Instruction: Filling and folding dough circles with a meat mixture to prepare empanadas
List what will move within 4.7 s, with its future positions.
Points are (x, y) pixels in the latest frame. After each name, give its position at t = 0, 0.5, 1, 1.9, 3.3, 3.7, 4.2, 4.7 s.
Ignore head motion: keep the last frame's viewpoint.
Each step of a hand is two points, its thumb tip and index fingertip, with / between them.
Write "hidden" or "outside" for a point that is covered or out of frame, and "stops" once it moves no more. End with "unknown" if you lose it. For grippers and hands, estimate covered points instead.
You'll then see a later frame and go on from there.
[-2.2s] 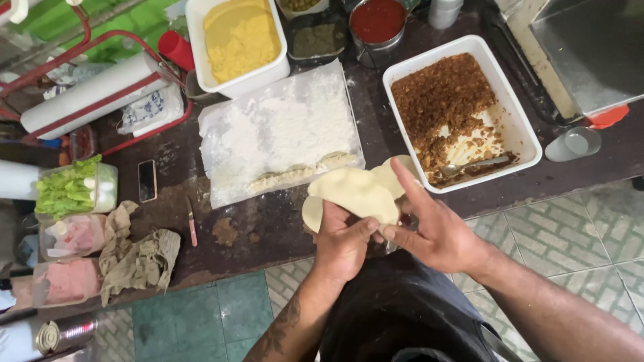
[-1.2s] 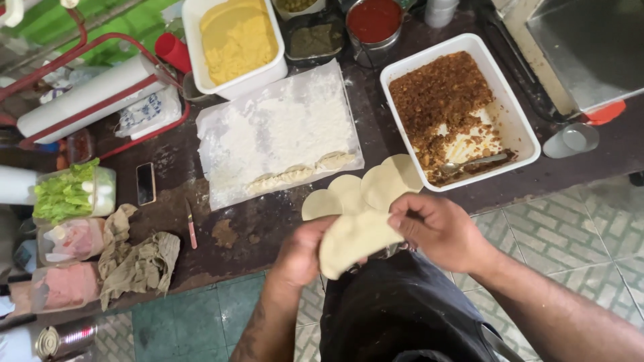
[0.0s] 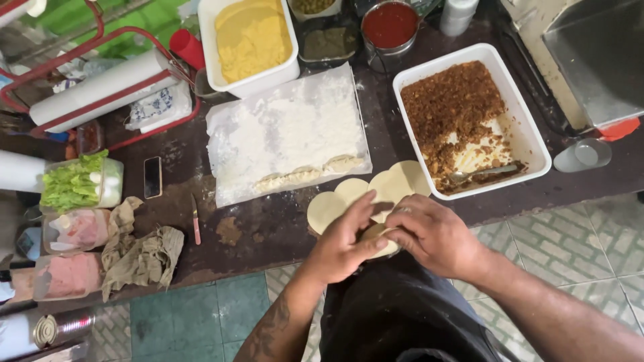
folded dough empanada: (378, 241) (381, 242) (367, 242) (233, 220) (242, 191) (236, 190) stops
round dough disc: hidden hidden hidden (363, 213) (363, 213) (354, 222) (327, 218) (333, 210)
left hand: (381, 238)/(376, 197) (377, 221)/(389, 237) (358, 231)/(369, 226) (227, 209)/(242, 205) (238, 190)/(241, 190) (253, 226)/(249, 211) (286, 228)/(294, 223) (309, 200)/(331, 182)
right hand: (390, 233)/(390, 227) (383, 237)/(382, 233) (369, 237)/(370, 227) (224, 214)/(227, 212) (262, 218)/(271, 217) (348, 213)/(361, 201) (321, 224)/(324, 221) (479, 180)/(487, 170)

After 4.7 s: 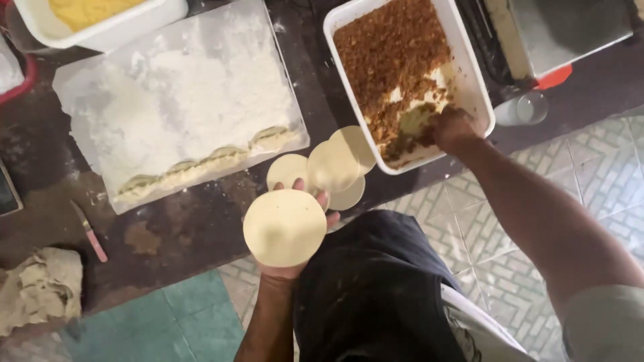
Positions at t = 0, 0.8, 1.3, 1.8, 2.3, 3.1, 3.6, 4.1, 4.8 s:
round dough disc: (285, 227) (341, 220) (342, 216) (353, 179) (422, 103) (407, 120) (382, 133) (351, 154) (219, 267)
metal spoon: (428, 129) (426, 121) (429, 129) (429, 136) (451, 113) (434, 127) (442, 143) (430, 154) (430, 154)
left hand: (251, 219)/(275, 188) (299, 213)/(332, 178) (299, 206)/(336, 170) (318, 168)/(351, 138) (393, 100)/(425, 87) (381, 94)/(403, 83) (345, 114)/(380, 101) (318, 153)/(346, 125) (247, 273)/(232, 217)
right hand: (427, 135)/(434, 121) (433, 112)/(432, 117) (440, 131)/(447, 135) (439, 134)/(432, 134) (464, 142)/(453, 130) (452, 141)/(439, 132) (458, 151)/(459, 137) (389, 213)/(399, 193) (234, 353)/(282, 318)

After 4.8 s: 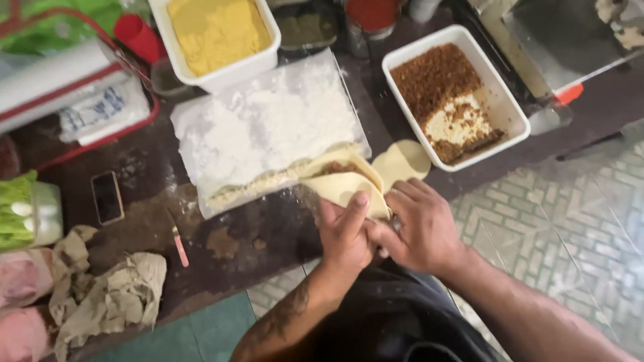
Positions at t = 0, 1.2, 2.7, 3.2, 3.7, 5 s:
round dough disc: (345, 183) (347, 234) (334, 237) (322, 216) (317, 212) (448, 187)
left hand: (368, 184)/(348, 154) (340, 245)/(350, 209) (339, 252)/(340, 215) (344, 248)/(327, 211) (340, 235)/(317, 205) (460, 183)/(443, 182)
right hand: (371, 230)/(395, 222) (347, 247)/(378, 249) (360, 251)/(346, 195) (359, 247)/(357, 181) (359, 255)/(363, 187) (449, 183)/(449, 174)

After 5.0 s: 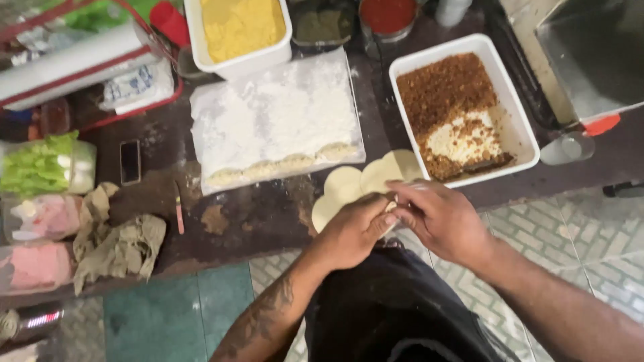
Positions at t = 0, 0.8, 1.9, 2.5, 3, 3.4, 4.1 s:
round dough disc: (389, 214) (382, 223) (365, 226) (274, 207) (226, 190) (220, 162) (218, 162)
left hand: (395, 213)/(388, 208) (379, 225)/(380, 196) (360, 205)/(377, 192) (273, 189)/(286, 191) (212, 190)/(220, 185) (214, 163)/(217, 158) (226, 188)/(221, 175)
right hand: (392, 210)/(397, 202) (396, 219)/(394, 212) (365, 217)/(368, 211) (274, 196)/(277, 192) (234, 191)/(243, 181) (224, 160)/(228, 159) (354, 207)/(370, 188)

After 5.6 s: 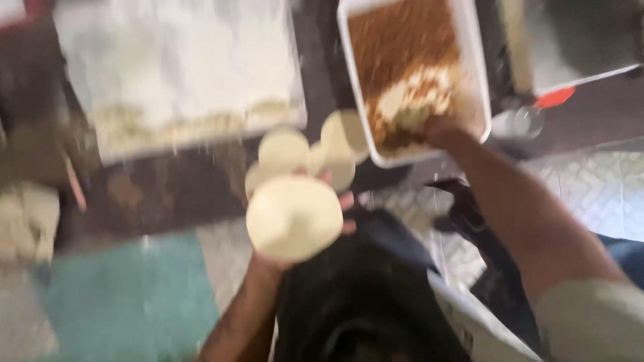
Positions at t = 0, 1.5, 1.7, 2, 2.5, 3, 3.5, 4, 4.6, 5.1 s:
round dough disc: (294, 217) (342, 151) (362, 128) (400, 97) (402, 107) (389, 120) (361, 146) (297, 181) (117, 208) (93, 208)
metal spoon: (418, 133) (415, 125) (427, 111) (418, 99) (413, 121) (405, 131) (438, 133) (432, 145) stops
left hand: (246, 193)/(296, 168) (295, 134)/(336, 108) (323, 116)/(358, 91) (362, 74)/(397, 57) (353, 89)/(396, 76) (353, 107)/(386, 96) (323, 130)/(355, 120) (258, 158)/(309, 144) (94, 176)/(137, 164) (97, 213)/(126, 175)
right hand: (418, 132)/(426, 127) (427, 125)/(418, 123) (451, 118)/(439, 112) (437, 125)/(428, 109) (437, 149)/(424, 135) (423, 153)/(413, 148) (450, 151)/(450, 147) (433, 169)/(444, 161) (331, 216)/(340, 212) (124, 252)/(128, 242)

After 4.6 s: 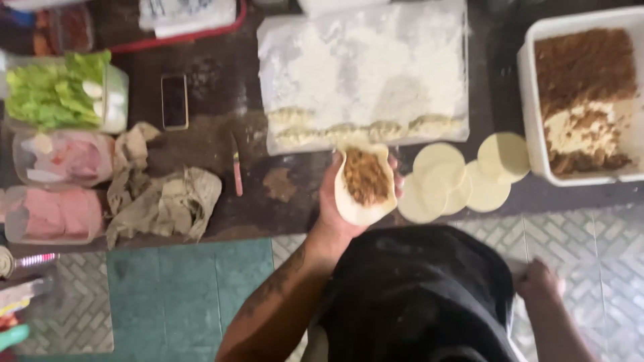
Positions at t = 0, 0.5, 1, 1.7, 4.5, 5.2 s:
round dough disc: (365, 183) (355, 178) (398, 200) (600, 294) outside outside
left hand: (337, 154)/(378, 147) (345, 185)/(357, 157) (422, 231)/(432, 189) (589, 294)/(566, 250) unknown
right hand: (466, 233)/(472, 231) (370, 223)/(375, 215) (427, 255)/(443, 263) outside outside outside

